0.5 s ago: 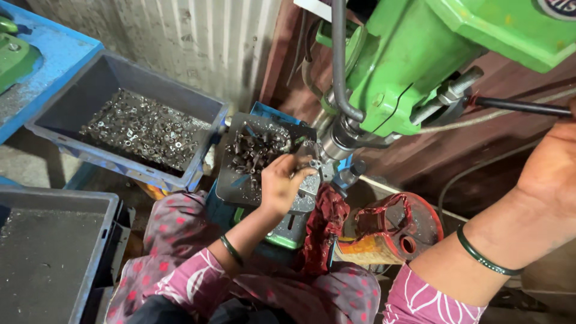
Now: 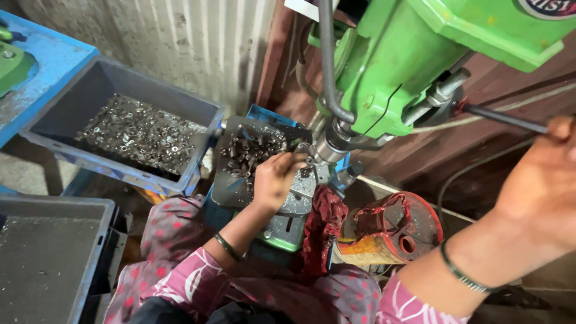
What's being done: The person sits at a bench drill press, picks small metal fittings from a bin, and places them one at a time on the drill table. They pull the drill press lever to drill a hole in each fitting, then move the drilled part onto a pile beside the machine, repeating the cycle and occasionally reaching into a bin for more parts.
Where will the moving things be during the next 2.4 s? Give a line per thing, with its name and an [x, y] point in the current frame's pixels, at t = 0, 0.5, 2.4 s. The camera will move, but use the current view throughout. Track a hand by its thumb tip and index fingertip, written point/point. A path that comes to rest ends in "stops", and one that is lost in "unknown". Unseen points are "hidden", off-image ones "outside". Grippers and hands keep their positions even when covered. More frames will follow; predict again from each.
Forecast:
black drill press lever: [508, 120] [476, 154] [523, 109]
right hand: outside [553, 239]/[522, 228] outside

